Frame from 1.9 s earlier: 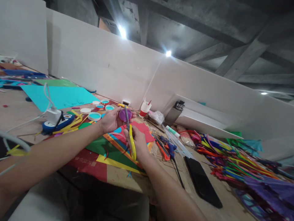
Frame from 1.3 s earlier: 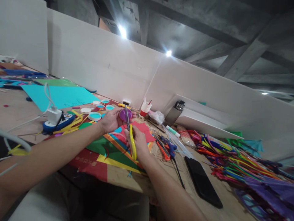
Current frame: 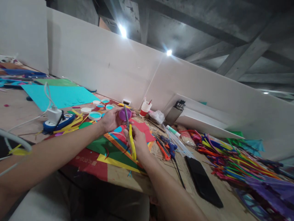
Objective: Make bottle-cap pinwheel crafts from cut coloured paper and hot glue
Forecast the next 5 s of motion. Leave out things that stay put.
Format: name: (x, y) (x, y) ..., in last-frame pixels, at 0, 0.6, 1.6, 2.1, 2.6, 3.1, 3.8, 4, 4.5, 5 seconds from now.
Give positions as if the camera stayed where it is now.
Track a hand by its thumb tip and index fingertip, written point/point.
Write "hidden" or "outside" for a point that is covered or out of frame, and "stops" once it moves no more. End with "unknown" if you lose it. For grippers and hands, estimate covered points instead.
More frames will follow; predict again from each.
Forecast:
red bottle cap with purple paper: (124, 114) (124, 114) (120, 108) (121, 110) stops
left hand: (123, 109)/(133, 108) (123, 109)/(131, 109) (120, 103)/(124, 104) (122, 106)/(125, 107) stops

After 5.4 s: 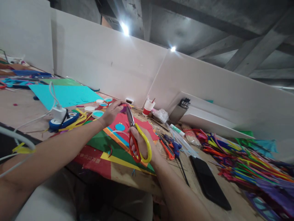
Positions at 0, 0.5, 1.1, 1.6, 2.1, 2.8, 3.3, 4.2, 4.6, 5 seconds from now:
yellow and red handled scissors: (136, 134) (136, 134) (136, 134) (135, 134) (142, 126) (140, 126) stops
red bottle cap with purple paper: (124, 109) (124, 109) (124, 109) (122, 109) (121, 110) (121, 111) (121, 113) (120, 113) stops
left hand: (125, 106)/(129, 105) (125, 106)/(129, 105) (126, 107)/(127, 105) (125, 106)/(126, 105) (127, 108)/(126, 107) (126, 111)/(128, 110) (125, 110)/(127, 110) (125, 110)/(127, 111) stops
right hand: (132, 127)/(128, 134) (132, 127)/(128, 133) (132, 127)/(130, 138) (131, 126)/(127, 133) (144, 129)/(141, 120) (143, 130)/(140, 122) (142, 129)/(139, 121) (143, 129)/(140, 122) (144, 131)/(140, 122) (143, 131)/(140, 124)

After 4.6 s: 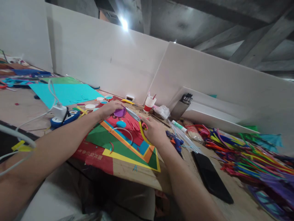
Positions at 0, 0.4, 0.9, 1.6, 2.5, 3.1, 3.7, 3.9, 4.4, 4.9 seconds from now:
yellow and red handled scissors: (140, 123) (139, 123) (140, 122) (141, 123) (141, 122) (140, 122) (146, 120) (143, 121) (143, 122) (149, 120)
red bottle cap with purple paper: (120, 112) (119, 112) (122, 109) (122, 109) (122, 109) (121, 109) (123, 116) (128, 126) (130, 129) (126, 116)
left hand: (125, 108)/(125, 109) (125, 108)/(125, 109) (125, 106)/(128, 105) (126, 106)/(128, 106) (128, 107)/(127, 108) (128, 107)/(127, 108) (128, 113)/(130, 115) (135, 123)/(134, 126) (133, 126)/(135, 129) (131, 113)/(131, 115)
right hand: (145, 127)/(140, 119) (144, 127)/(140, 121) (143, 126)/(139, 119) (144, 126)/(141, 119) (145, 125)/(141, 118) (145, 126)/(140, 120) (140, 122)/(142, 114) (137, 124)/(138, 115) (137, 126)/(138, 116) (142, 122)/(143, 116)

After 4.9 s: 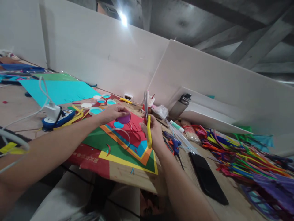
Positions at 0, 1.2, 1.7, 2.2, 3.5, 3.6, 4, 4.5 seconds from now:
yellow and red handled scissors: (148, 122) (140, 125) (140, 125) (142, 124) (141, 129) (141, 129) (143, 130) (141, 117)
red bottle cap with purple paper: (124, 117) (121, 114) (121, 114) (120, 112) (122, 113) (123, 113) (118, 111) (116, 109)
left hand: (129, 114)/(129, 116) (125, 112)/(125, 112) (126, 111)/(124, 112) (124, 110)/(124, 111) (124, 116)/(125, 110) (125, 116)/(125, 111) (121, 108)/(119, 108) (118, 108)/(118, 106)
right hand: (140, 124)/(141, 117) (145, 126)/(142, 121) (145, 126)/(142, 120) (146, 126)/(144, 117) (145, 131)/(146, 128) (145, 131)/(146, 129) (142, 130)/(143, 128) (117, 125)/(120, 120)

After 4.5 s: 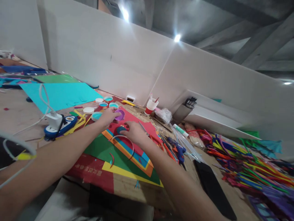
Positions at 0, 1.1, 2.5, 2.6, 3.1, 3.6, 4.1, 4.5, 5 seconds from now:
red bottle cap with purple paper: (119, 115) (129, 122) (128, 121) (128, 121) (125, 118) (130, 130) (123, 126) (123, 123) (123, 115)
blue paper circle: (121, 130) (126, 120) (127, 118) (127, 118) (123, 117) (128, 128) (118, 122) (118, 119) (121, 114)
white bottle cap: (89, 110) (89, 110) (89, 110) (89, 110) (89, 110) (89, 110) (88, 113) (92, 105) (137, 112)
left hand: (122, 113)/(121, 111) (127, 116)/(129, 118) (129, 116)/(130, 116) (129, 116)/(130, 116) (125, 115)/(127, 115) (130, 124)/(134, 124) (118, 117)/(126, 121) (118, 115)/(129, 117) (122, 111)/(123, 110)
right hand: (121, 132)/(124, 126) (124, 125)/(126, 117) (126, 123)/(127, 114) (126, 122)/(127, 114) (130, 110)/(129, 110) (116, 109)/(115, 109) (84, 117)/(91, 107) (89, 108)/(92, 102) (133, 115)/(138, 108)

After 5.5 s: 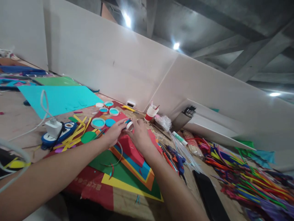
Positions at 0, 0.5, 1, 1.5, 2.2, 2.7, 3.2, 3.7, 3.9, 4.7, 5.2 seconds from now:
blue paper circle: (127, 122) hidden hidden hidden hidden (126, 124) (127, 125) (129, 128) (131, 127) (136, 135) (137, 133)
white bottle cap: (130, 126) (132, 124) (131, 124) (131, 124) (132, 125) (133, 125) (126, 143) stops
left hand: (130, 124)/(132, 121) (129, 122)/(133, 119) (128, 120)/(133, 121) (126, 120)/(132, 121) (127, 119)/(133, 120) (126, 119)/(130, 121) (126, 118)/(130, 123) (127, 119)/(132, 122) (124, 117)/(128, 122) (132, 125)/(134, 127) (137, 134)/(137, 129)
right hand: (127, 129)/(129, 118) (129, 128)/(131, 119) (128, 129)/(132, 118) (131, 127)/(132, 118) (130, 129)/(131, 119) (129, 129)/(134, 118) (130, 129)/(133, 118) (133, 128)/(133, 128) (135, 127)/(136, 128) (140, 131)/(142, 128) (142, 130)/(143, 127)

